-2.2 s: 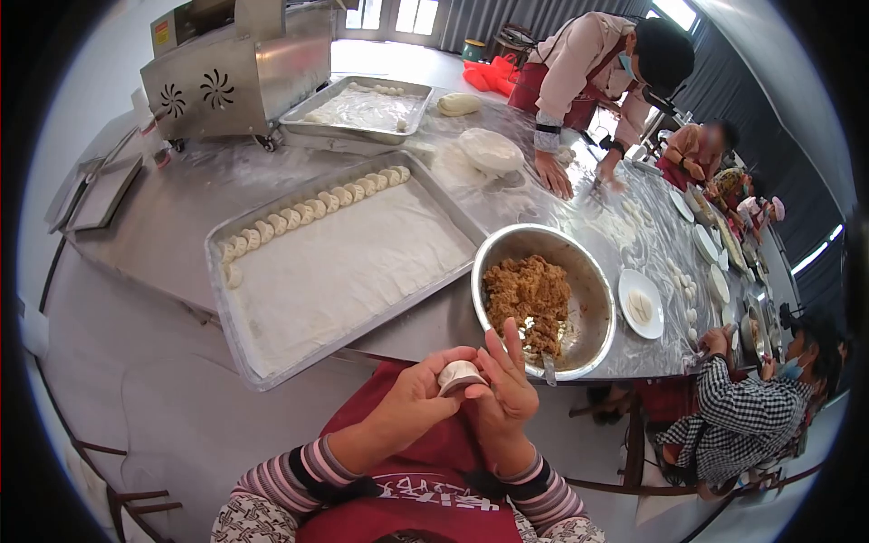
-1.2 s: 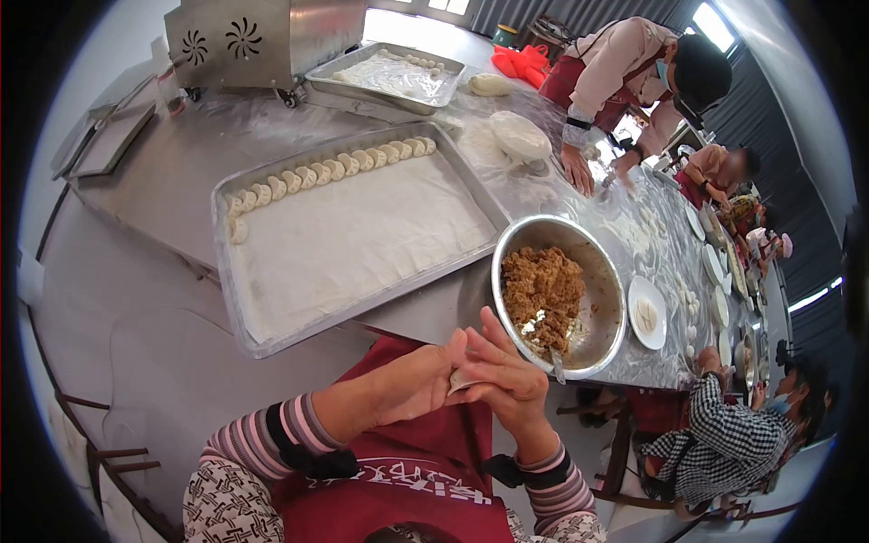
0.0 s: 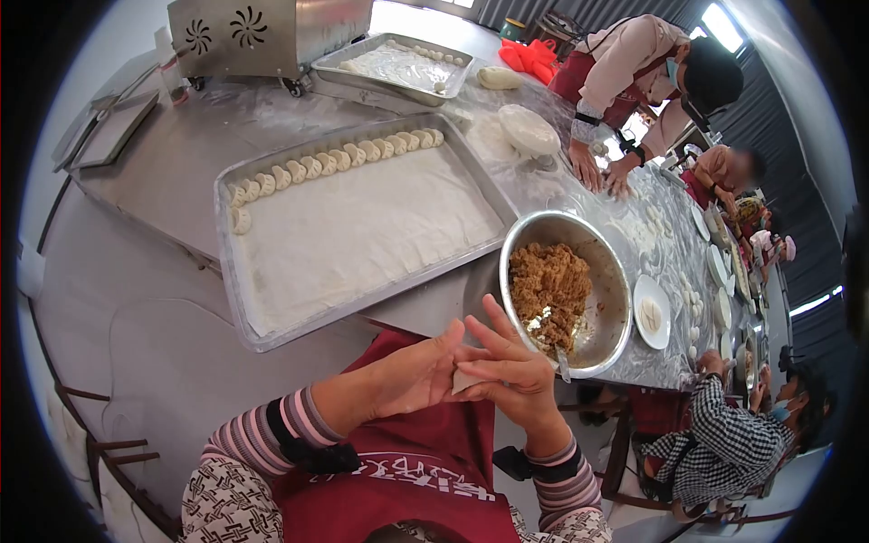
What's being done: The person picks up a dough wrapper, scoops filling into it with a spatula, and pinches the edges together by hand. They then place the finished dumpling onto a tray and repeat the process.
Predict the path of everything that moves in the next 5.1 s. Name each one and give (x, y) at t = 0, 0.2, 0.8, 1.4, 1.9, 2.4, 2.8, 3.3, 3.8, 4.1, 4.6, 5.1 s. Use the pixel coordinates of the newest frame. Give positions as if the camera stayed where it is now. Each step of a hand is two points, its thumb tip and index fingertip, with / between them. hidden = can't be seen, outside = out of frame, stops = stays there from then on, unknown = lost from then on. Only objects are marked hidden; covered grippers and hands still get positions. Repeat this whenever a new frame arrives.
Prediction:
pleated crescent dumpling: (464, 379) (466, 374) (460, 372) (467, 369) (406, 361) (288, 213) (259, 212) stops
left hand: (456, 319)/(503, 363) (449, 321)/(499, 354) (436, 325)/(486, 348) (434, 324)/(487, 346) (378, 309)/(440, 326) (255, 275)/(305, 278) (224, 314)/(254, 300) (223, 321)/(244, 303) (248, 339)/(260, 313) (313, 349)/(329, 332) (477, 342)/(485, 331) (491, 337)/(495, 326)
right hand: (464, 397)/(462, 367) (459, 392)/(458, 373) (452, 388)/(458, 351) (463, 380)/(473, 343) (418, 367)/(426, 324) (293, 225)/(288, 206) (258, 208)/(266, 205) (257, 209)/(268, 209) (275, 226)/(287, 208) (529, 370)/(541, 356) (640, 371)/(650, 366) (644, 308)/(655, 306)

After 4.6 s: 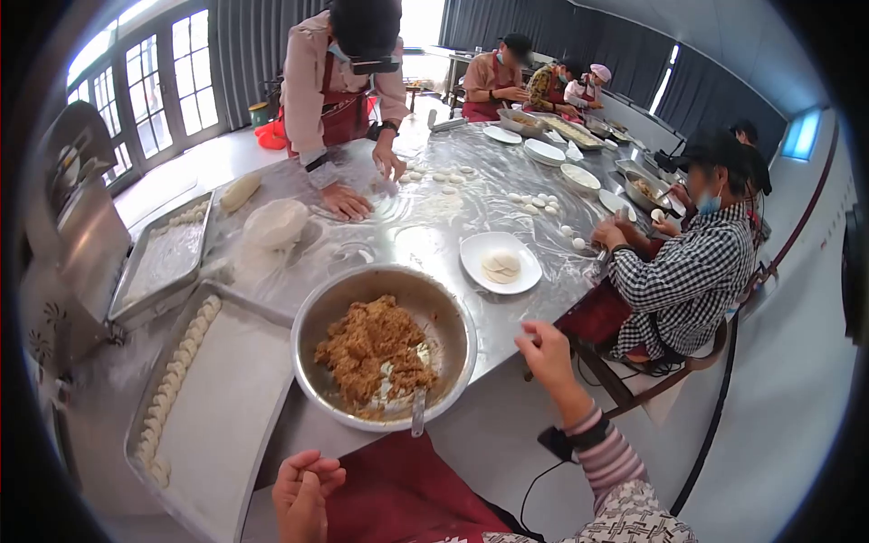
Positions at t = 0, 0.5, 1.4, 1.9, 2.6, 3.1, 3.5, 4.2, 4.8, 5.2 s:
round dough wrapper: (501, 266) (492, 264) (395, 347) (348, 410) (301, 403) (311, 446) (321, 445) (341, 422) (346, 403) (342, 409)
flat metal spatula: (418, 409) (418, 409) (418, 409) (418, 409) (418, 409) (434, 354) (413, 345) (410, 338) (357, 436) (341, 437)
left hand: (309, 469)/(313, 454) (323, 454)/(326, 438) (344, 420)/(321, 388) (329, 402)/(330, 400) (301, 401)/(298, 395) (304, 437)/(310, 429) (304, 437)/(317, 429) (314, 412)/(336, 401) (295, 392)/(331, 373) (292, 398)/(326, 380)
right hand: (516, 335)/(523, 320) (489, 266)/(499, 252) (396, 339)/(388, 335) (332, 390)/(333, 391) (416, 412)/(391, 384) (427, 355)/(426, 350) (403, 339)/(403, 339) (419, 325)/(415, 326) (399, 466)/(393, 460) (388, 466)/(377, 461)

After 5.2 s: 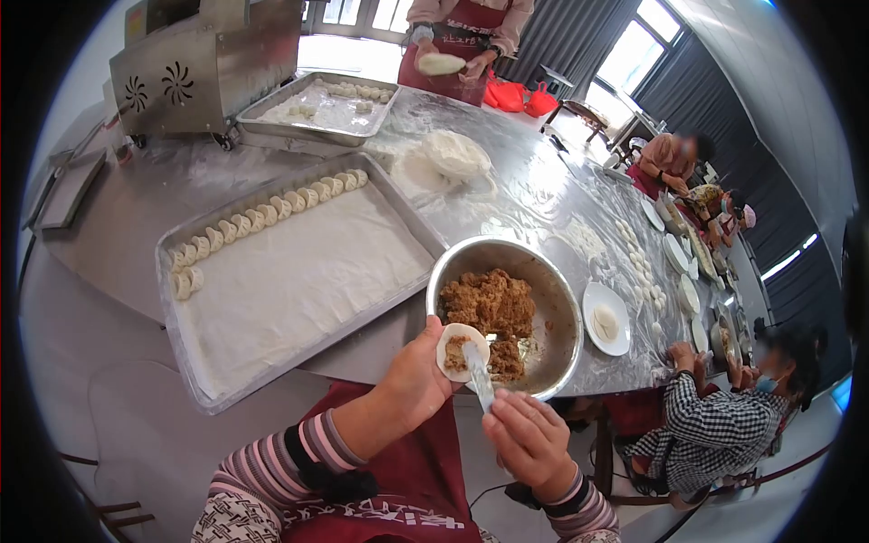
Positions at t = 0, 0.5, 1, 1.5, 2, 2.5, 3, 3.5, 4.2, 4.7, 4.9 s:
round dough wrapper: (462, 353) (465, 374) (459, 376) (449, 367) (446, 372) (438, 372) (440, 401) (416, 420) stops
flat metal spatula: (482, 381) (519, 369) (530, 366) (457, 406) (494, 394) (537, 339) (516, 381) stops
left hand: (431, 316)/(470, 321) (440, 328)/(484, 347) (431, 332)/(475, 349) (415, 327)/(462, 336) (418, 331)/(462, 347) (410, 327)/(457, 349) (404, 351)/(459, 373) (424, 438)/(429, 395) (426, 429)/(430, 399) stops
right hand: (490, 428)/(490, 419) (545, 365)/(538, 361) (554, 366)/(547, 361) (467, 441)/(468, 433) (528, 415)/(525, 411) (555, 348)/(554, 341) (474, 429)/(485, 407) (433, 424)/(452, 409) (436, 426)/(445, 414) stops

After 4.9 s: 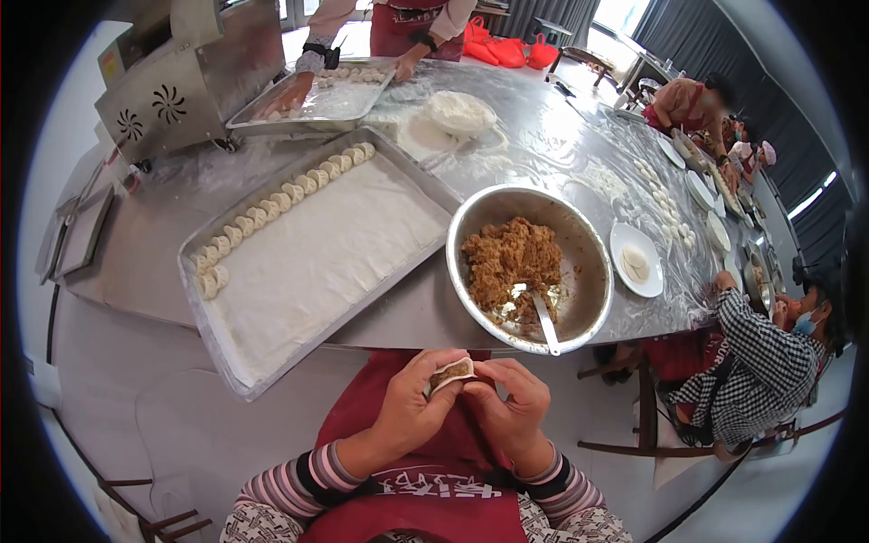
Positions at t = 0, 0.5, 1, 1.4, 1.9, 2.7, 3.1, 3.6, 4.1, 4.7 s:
flat metal spatula: (546, 323) (546, 323) (546, 323) (546, 323) (546, 323) (546, 323) (546, 323) (546, 323) (535, 291) (511, 364)
left hand: (456, 383)/(463, 353) (462, 389)/(471, 365) (455, 378)/(454, 349) (457, 386)/(467, 356) (450, 377)/(450, 345) (451, 378)/(451, 337) (454, 383)/(470, 353) (456, 374)/(464, 345) stops
right hand: (471, 381)/(478, 367) (470, 378)/(478, 370) (469, 377)/(478, 360) (469, 379)/(481, 367) (464, 376)/(473, 366) (464, 373)/(471, 364) (466, 382)/(476, 374) (578, 323)/(568, 309) (555, 302)/(549, 296) (568, 367)/(560, 361)

